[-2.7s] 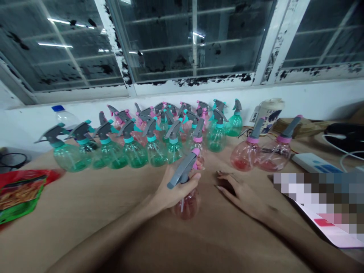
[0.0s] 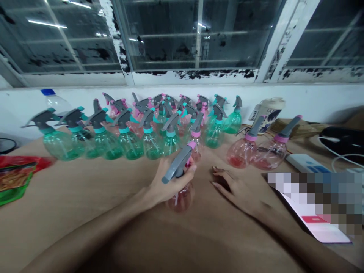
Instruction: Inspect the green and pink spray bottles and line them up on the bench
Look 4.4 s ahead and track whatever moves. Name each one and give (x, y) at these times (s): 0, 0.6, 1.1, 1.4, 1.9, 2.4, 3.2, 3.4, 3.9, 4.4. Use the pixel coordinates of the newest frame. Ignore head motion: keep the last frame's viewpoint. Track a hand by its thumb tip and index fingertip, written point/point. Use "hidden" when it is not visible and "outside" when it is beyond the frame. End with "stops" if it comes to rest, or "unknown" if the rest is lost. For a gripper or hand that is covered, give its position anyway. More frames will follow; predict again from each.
pink spray bottle with grey trigger: (180, 186) (181, 186) (180, 189) (180, 189) (177, 191) (173, 191) (177, 191) (185, 186) (223, 153) (219, 143)
left hand: (194, 168)/(192, 168) (192, 168)/(190, 169) (196, 168)/(192, 170) (197, 170)/(196, 159) (196, 172)/(196, 158) (197, 173)/(196, 160) (195, 173)/(196, 158) (195, 179)/(195, 151) (191, 183)/(196, 179) (195, 189)/(198, 178)
right hand: (217, 184)/(213, 176) (217, 184)/(213, 176) (216, 184)/(213, 177) (211, 193)/(208, 180) (205, 198)/(204, 179) (203, 206)/(201, 179) (171, 212)/(183, 178) (177, 205)/(190, 175) (214, 162)/(228, 150) (213, 150)/(224, 136)

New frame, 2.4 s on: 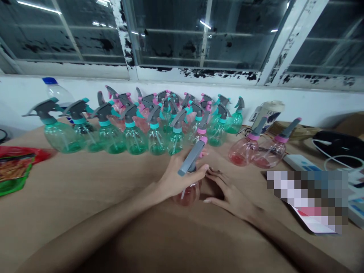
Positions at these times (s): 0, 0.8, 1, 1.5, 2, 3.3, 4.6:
pink spray bottle with grey trigger: (188, 181) (191, 182) (198, 178) (229, 150) (224, 141) stops
pink spray bottle with grey trigger: (245, 147) (245, 147) (245, 147) (245, 147) (245, 147) (237, 172) (186, 183)
left hand: (206, 166)/(205, 155) (205, 166)/(205, 153) (205, 172)/(205, 146) (197, 178)/(201, 174) (200, 184)/(202, 173) (205, 183)/(203, 164) (199, 160)/(195, 167)
right hand: (207, 199)/(205, 174) (180, 204)/(190, 172) (186, 197)/(197, 169) (219, 158)/(231, 148) (217, 147)/(228, 134) (230, 174)/(243, 164) (210, 184)/(204, 175)

